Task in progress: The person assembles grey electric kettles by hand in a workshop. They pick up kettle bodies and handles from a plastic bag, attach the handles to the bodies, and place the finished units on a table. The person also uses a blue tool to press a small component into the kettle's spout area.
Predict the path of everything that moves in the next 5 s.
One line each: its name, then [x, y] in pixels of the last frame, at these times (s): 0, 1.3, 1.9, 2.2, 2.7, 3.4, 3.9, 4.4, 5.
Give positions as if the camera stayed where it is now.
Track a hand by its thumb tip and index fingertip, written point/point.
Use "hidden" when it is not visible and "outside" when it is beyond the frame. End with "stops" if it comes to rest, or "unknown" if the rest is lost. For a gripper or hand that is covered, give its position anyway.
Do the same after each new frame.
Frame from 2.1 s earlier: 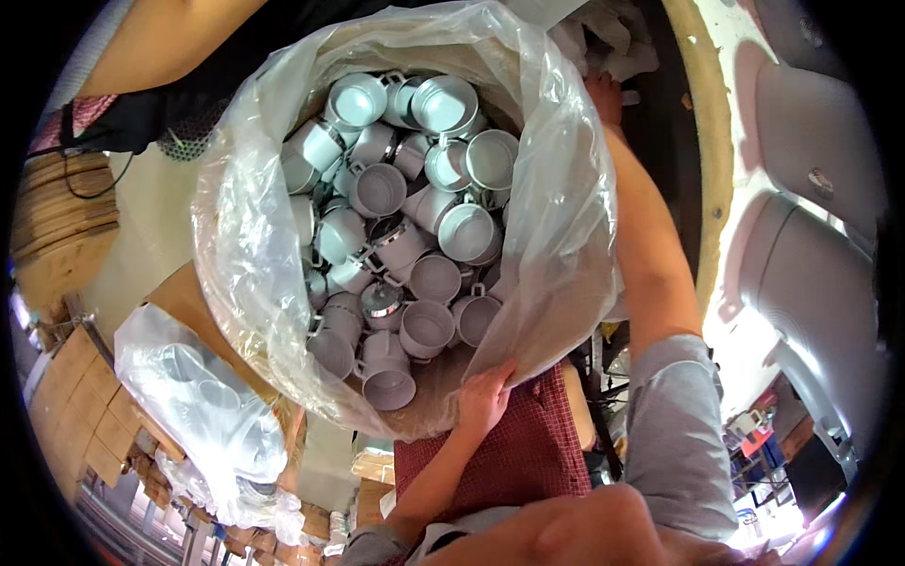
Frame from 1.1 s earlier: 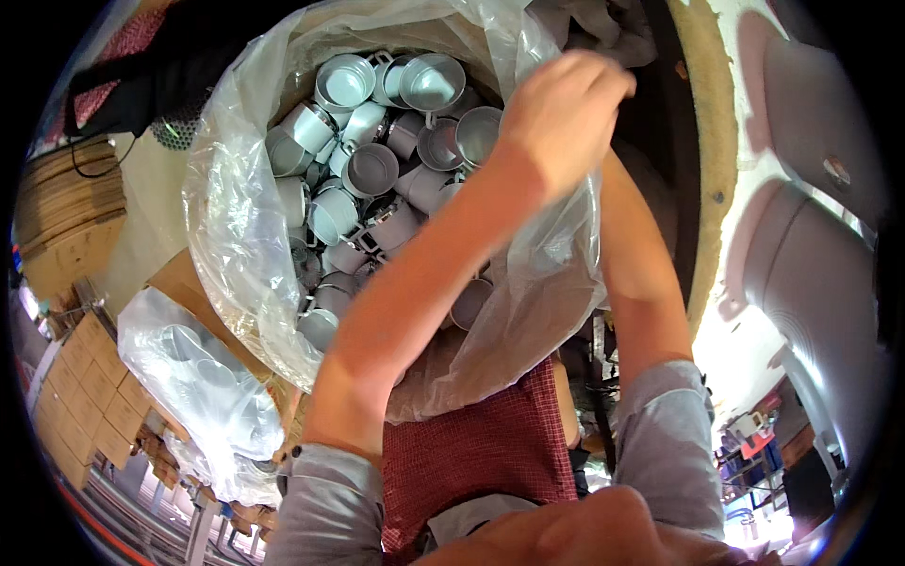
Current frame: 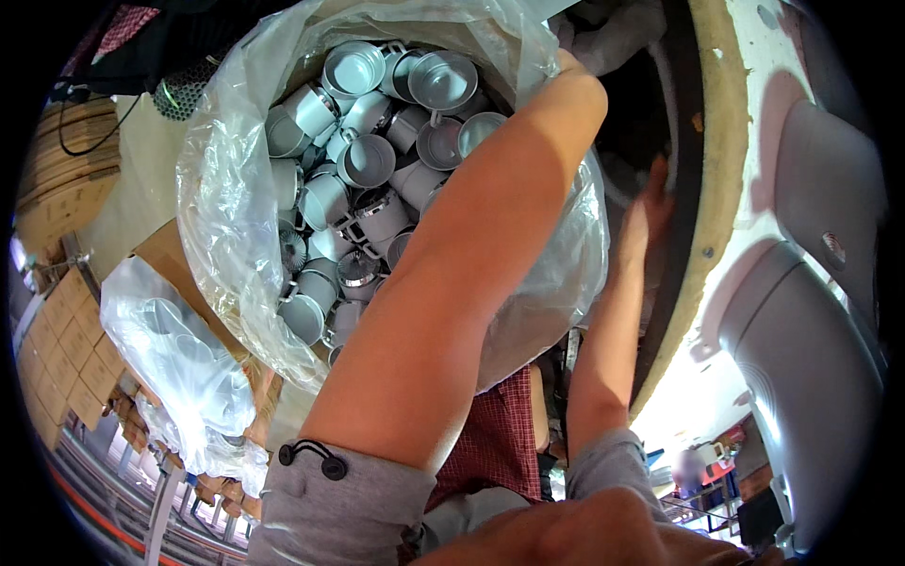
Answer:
left hand: [606, 64]/[606, 43] [584, 83]/[577, 70] [519, 384]/[527, 368] unknown
right hand: [657, 158]/[667, 158] [599, 48]/[631, 43] [588, 286]/[601, 265] [495, 437]/[499, 428] [394, 417]/[399, 409] [368, 384]/[374, 372] [453, 407]/[456, 398] [503, 439]/[506, 434] [570, 529]/[588, 525]

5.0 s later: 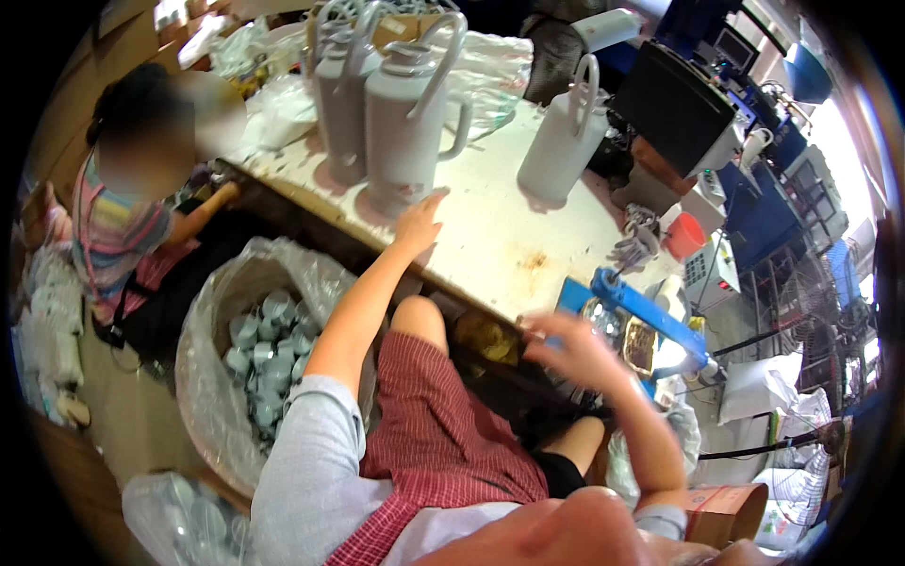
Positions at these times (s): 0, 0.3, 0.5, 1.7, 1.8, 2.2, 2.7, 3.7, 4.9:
grey kettle body with carry handle: [563, 146] [576, 146] [558, 144] [490, 392] [503, 390] [491, 369] [439, 354] [427, 318] [429, 314]
left hand: [438, 224]/[438, 195] [458, 196]/[453, 161] [457, 182]/[450, 157] [554, 298]/[552, 296] [570, 311]/[564, 299] [531, 270]/[529, 264] [353, 263]/[377, 252] [342, 259]/[367, 249] [339, 263]/[367, 253]
right hand: [532, 349]/[528, 325] [601, 113]/[618, 107] [585, 92]/[589, 97] [633, 356]/[634, 347] [635, 351]/[636, 346] [618, 342]/[621, 337] [642, 363]/[643, 355] [633, 279]/[630, 273] [598, 342]/[600, 341]

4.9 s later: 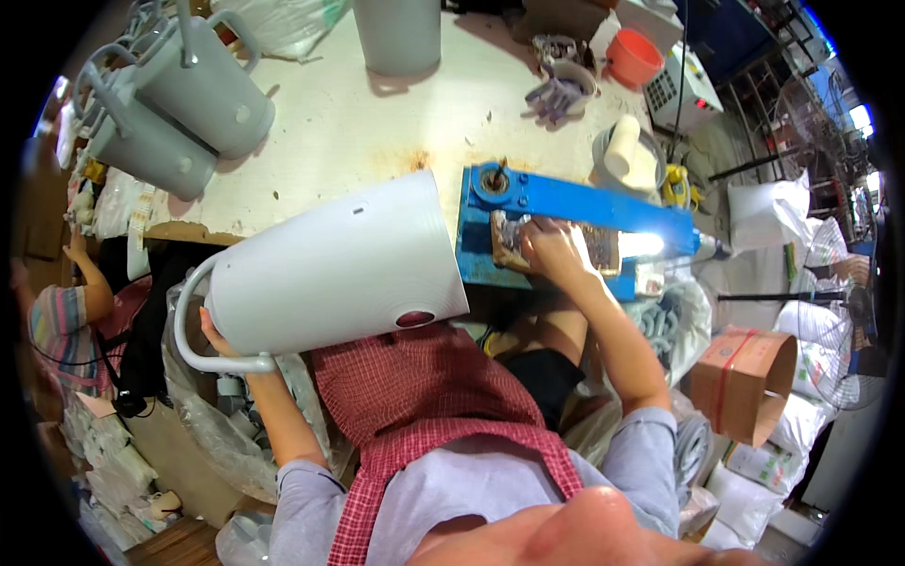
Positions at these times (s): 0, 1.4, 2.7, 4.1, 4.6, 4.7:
grey kettle body with carry handle: [337, 272] [538, 201] [538, 205] [553, 203] [516, 189] [514, 189]
grey curved side handle: hidden hidden hidden [712, 210] [547, 155] [548, 155]
left hand: [202, 314]/[220, 282] [386, 199]/[384, 160] [357, 196]/[361, 180] [440, 231]/[432, 193] [476, 228]/[438, 195] [477, 228]/[436, 203]
right hand: [528, 240]/[531, 237] [657, 276]/[661, 261] [623, 272]/[632, 259] [704, 236]/[714, 188] [550, 174]/[541, 134] [555, 175]/[544, 134]

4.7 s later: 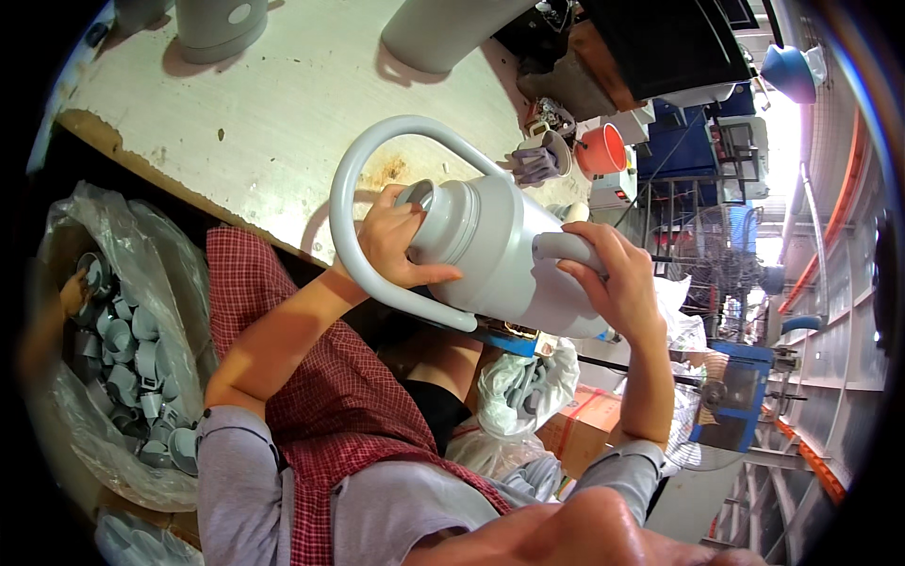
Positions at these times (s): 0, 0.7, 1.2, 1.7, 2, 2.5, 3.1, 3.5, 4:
grey kettle body with carry handle: [509, 255] [508, 249] [503, 254] [482, 234] [294, 219] [291, 228] [280, 227] [274, 231] [264, 223]
grey curved side handle: [567, 249] [566, 250] [559, 250] [616, 224] [254, 59] [255, 90] [217, 91] [189, 70] [183, 57]
left hand: [458, 275]/[421, 232] [462, 279]/[433, 225] [456, 280]/[435, 229] [352, 152]/[370, 165] [103, 220]/[143, 185] [103, 250]/[140, 222] [93, 261]/[126, 218] [90, 269]/[114, 225] [86, 261]/[111, 219]
right hand: [563, 267]/[574, 231] [559, 265]/[567, 232] [553, 266]/[562, 235] [541, 238]/[581, 201] [518, 314]/[523, 302] [507, 294]/[510, 285] [524, 244]/[529, 242] [519, 243]/[524, 243] [512, 250]/[516, 238]

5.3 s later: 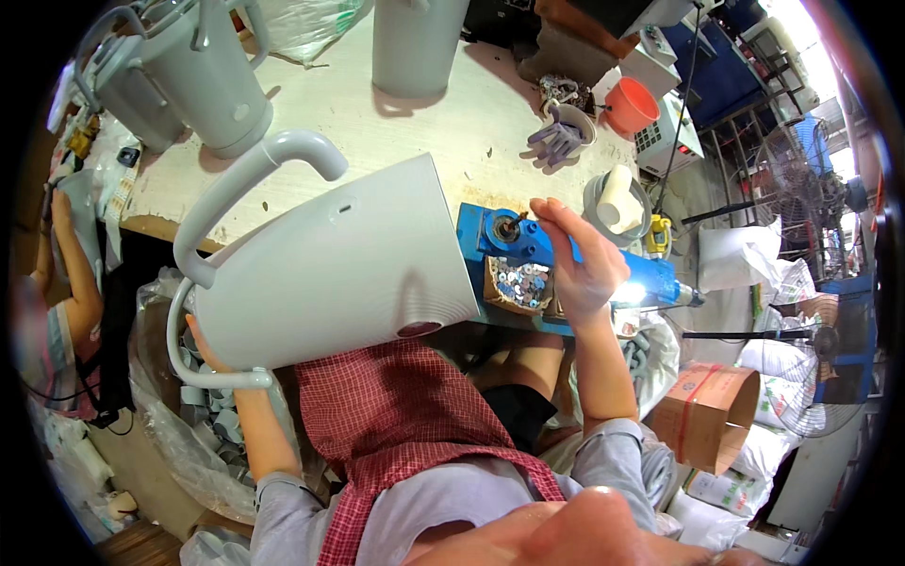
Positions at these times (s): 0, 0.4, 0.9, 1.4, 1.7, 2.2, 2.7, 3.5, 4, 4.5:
grey kettle body with carry handle: [337, 269] [357, 281] [429, 243] [420, 250] [417, 244] [413, 248] [343, 226] [299, 276] [373, 325] [360, 352]
grey curved side handle: [243, 173] [301, 191] [413, 171] [409, 172] [421, 165] [419, 179] [304, 135] [231, 177] [325, 238] [279, 224]
round grey kettle base cap: hidden hidden hidden hidden hidden hidden hidden [608, 499] [534, 335] [531, 306]
left hand: [189, 323]/[209, 294] [196, 313]/[225, 291] [240, 258]/[277, 239] [250, 251]/[283, 267] [243, 250]/[278, 268] [237, 248]/[276, 267] [247, 238]/[268, 256] [234, 279]/[253, 274] [232, 349]/[261, 330] [193, 379]/[211, 362]
right hand: [547, 223]/[556, 207] [534, 225]/[547, 200] [568, 269]/[577, 248] [578, 254]/[599, 215] [520, 193]/[519, 146] [524, 215]/[525, 169] [487, 213]/[497, 183] [606, 519]/[594, 512] [539, 434]/[593, 384] [505, 438]/[539, 376]

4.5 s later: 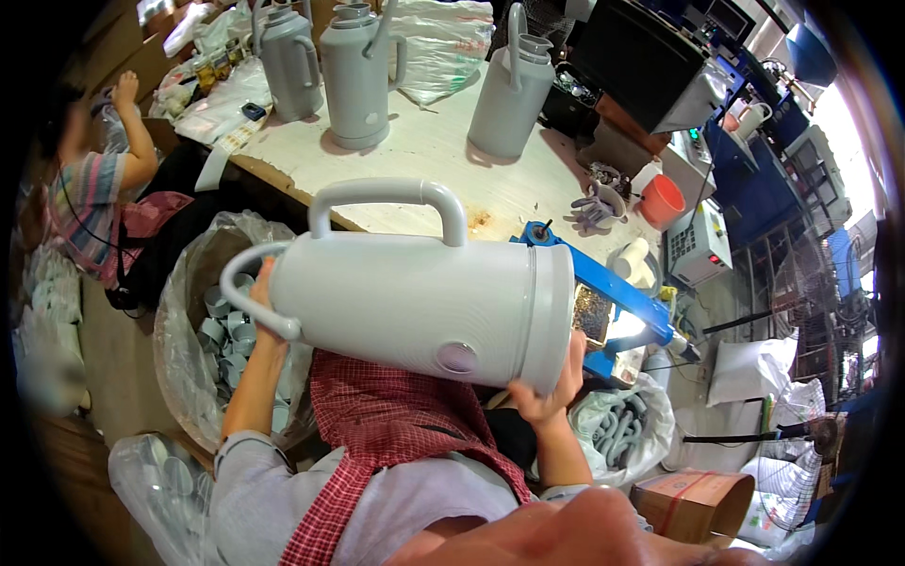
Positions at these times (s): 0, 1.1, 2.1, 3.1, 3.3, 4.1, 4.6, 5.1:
grey kettle body with carry handle: [407, 304] [304, 109] [320, 109] stops
grey kettle body with carry handle: [511, 99] [484, 111] [438, 343] [421, 335] [420, 336] [426, 333] [420, 335] [403, 290]
grey curved side handle: [387, 191] [364, 96] [363, 87] stops
round grey kettle base cap: [549, 318] [318, 176] [330, 169] stops
left hand: [265, 265]/[285, 263] [285, 21]/[286, 18] [426, 205]/[454, 241] [375, 213]/[407, 237] [378, 214]/[408, 238] [403, 242]/[399, 246] [381, 256]/[367, 258] [291, 219]/[310, 228]
right hand: [508, 372]/[545, 324] [525, 36]/[526, 51] [598, 302]/[603, 287] [559, 232]/[562, 230] [555, 228]/[557, 230] [541, 299]/[546, 295] [575, 233]/[575, 223] [550, 270]/[562, 245]

